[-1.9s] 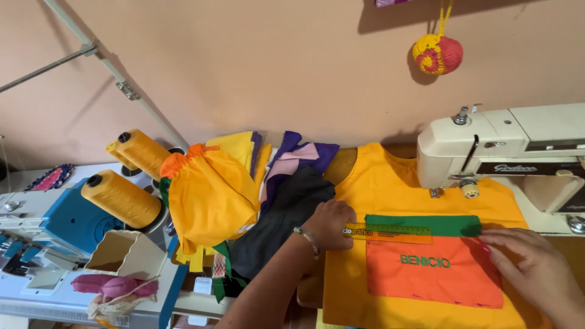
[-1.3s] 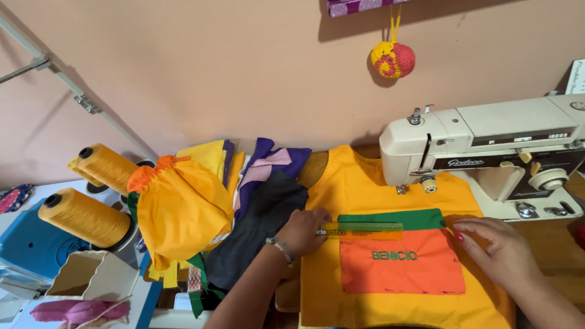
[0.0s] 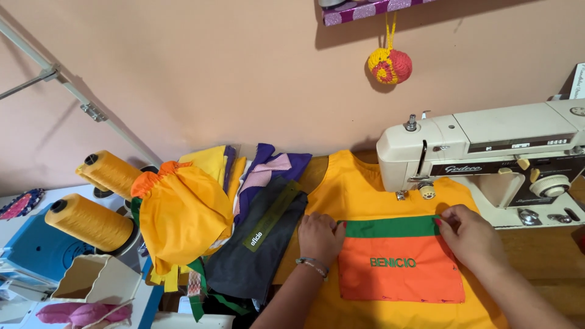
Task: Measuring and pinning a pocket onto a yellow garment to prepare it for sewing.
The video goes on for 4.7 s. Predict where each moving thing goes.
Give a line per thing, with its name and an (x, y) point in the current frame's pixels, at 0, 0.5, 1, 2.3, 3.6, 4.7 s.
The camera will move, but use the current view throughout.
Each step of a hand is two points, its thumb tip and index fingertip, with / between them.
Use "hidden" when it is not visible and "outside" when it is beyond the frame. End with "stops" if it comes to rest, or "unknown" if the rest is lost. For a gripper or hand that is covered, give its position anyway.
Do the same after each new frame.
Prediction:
orange pocket with green trim: (398, 260) (397, 259) (395, 259) (394, 262) (406, 231) (410, 233)
yellow sleeveless garment: (393, 247) (393, 247) (393, 247) (392, 250) (405, 227) (406, 229)
left hand: (341, 224)/(331, 237) (338, 225)/(331, 236) (337, 223)/(330, 236) (345, 228)/(335, 211) (392, 236)/(371, 198) (393, 245)/(373, 199)
right hand: (442, 223)/(446, 220) (441, 224)/(442, 215) (440, 225)/(437, 214) (441, 226)/(440, 214) (426, 224)/(427, 192) (418, 182)/(424, 180)

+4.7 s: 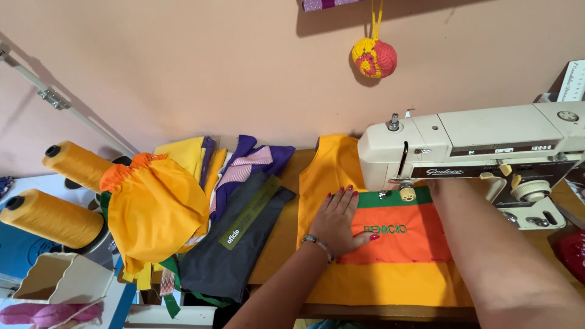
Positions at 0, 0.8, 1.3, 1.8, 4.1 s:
transparent yellow ruler: (250, 213) (250, 213) (250, 213) (250, 213) (260, 203)
left hand: (373, 241)/(356, 195) (371, 236)/(362, 196) (367, 248)/(360, 209) (363, 300)/(362, 253) (249, 231)/(246, 234)
right hand: (402, 178)/(408, 175) (408, 232)/(414, 198) (409, 245)/(417, 204) (433, 301)/(423, 261) (469, 305)/(453, 277)

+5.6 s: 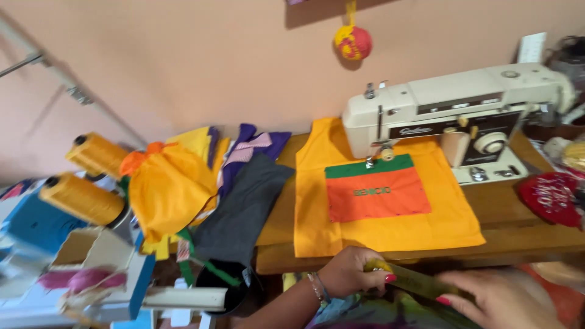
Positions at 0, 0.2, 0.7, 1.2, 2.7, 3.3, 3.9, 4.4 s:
transparent yellow ruler: (416, 282) (441, 269) (449, 277) (440, 276) (451, 272) stops
left hand: (392, 274)/(386, 284) (405, 242)/(400, 234) (425, 262)/(429, 226) (420, 255)/(429, 221) stops
right hand: (441, 297)/(439, 288) (459, 295)/(462, 304) (456, 284)/(445, 279) (444, 283)/(435, 282) (471, 258)/(464, 252) (442, 239)/(458, 269) (439, 240)/(462, 273) (440, 244)/(451, 257)

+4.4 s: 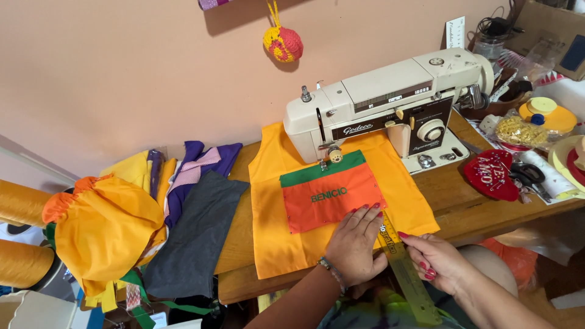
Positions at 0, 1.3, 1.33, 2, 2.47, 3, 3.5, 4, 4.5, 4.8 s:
transparent yellow ruler: (404, 268) (408, 271) (407, 271) (309, 272) (307, 286) stops
left hand: (382, 255)/(381, 216) (383, 262)/(383, 215) (383, 264)/(383, 215) (299, 290)/(301, 286) (306, 295)/(310, 303) (307, 292)/(310, 305) (307, 294)/(312, 302) (304, 295)/(312, 300) (305, 295)/(312, 299) (306, 294)/(308, 304)
right hand: (399, 235)/(411, 247) (398, 252)/(409, 261) (398, 253)/(410, 262) (309, 262)/(316, 274) (345, 267)/(335, 259) (337, 281)/(322, 267) (329, 281)/(317, 263) (312, 263)/(315, 273) (313, 264)/(310, 270) (313, 264)/(311, 270)

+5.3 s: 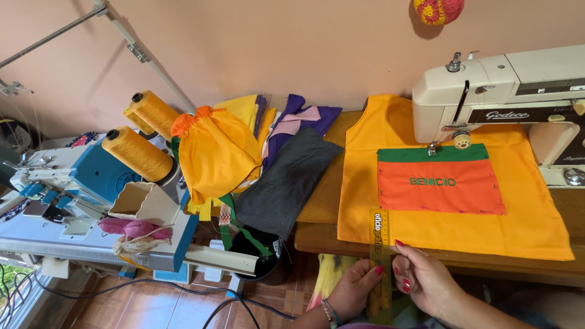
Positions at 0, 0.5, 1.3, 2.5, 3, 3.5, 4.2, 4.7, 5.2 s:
transparent yellow ruler: (380, 265) (305, 186) (282, 178) stops
yellow sleeveless garment: (440, 176) (440, 176) (440, 176) (440, 176) (440, 176) (440, 176) (449, 182) stops
left hand: (382, 269)/(385, 279) (309, 209)/(310, 209) (436, 179)/(425, 153) (441, 182)/(428, 153) (443, 179)/(428, 153) (441, 172)/(425, 149) (380, 131)/(364, 127) (390, 137)/(378, 122) (394, 145)/(385, 134)
right hand: (399, 244)/(387, 247) (415, 262)/(399, 262) (434, 176)/(444, 151) outside unknown

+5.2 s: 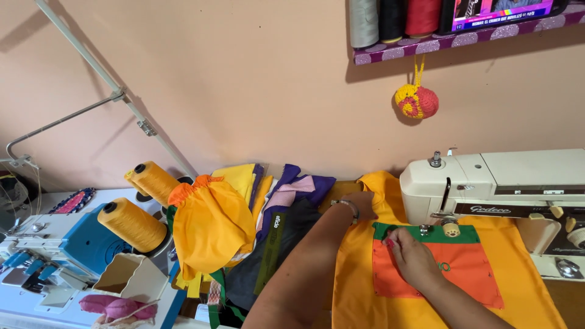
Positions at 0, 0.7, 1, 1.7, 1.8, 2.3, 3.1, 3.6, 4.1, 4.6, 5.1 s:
left hand: (378, 218)/(371, 205) (381, 236)/(375, 221) (383, 236)/(376, 224) (381, 236)/(372, 225) (380, 236)/(372, 226) (380, 236)/(373, 226) (382, 235)/(374, 222) (384, 235)/(373, 213) (375, 232)/(368, 223) stops

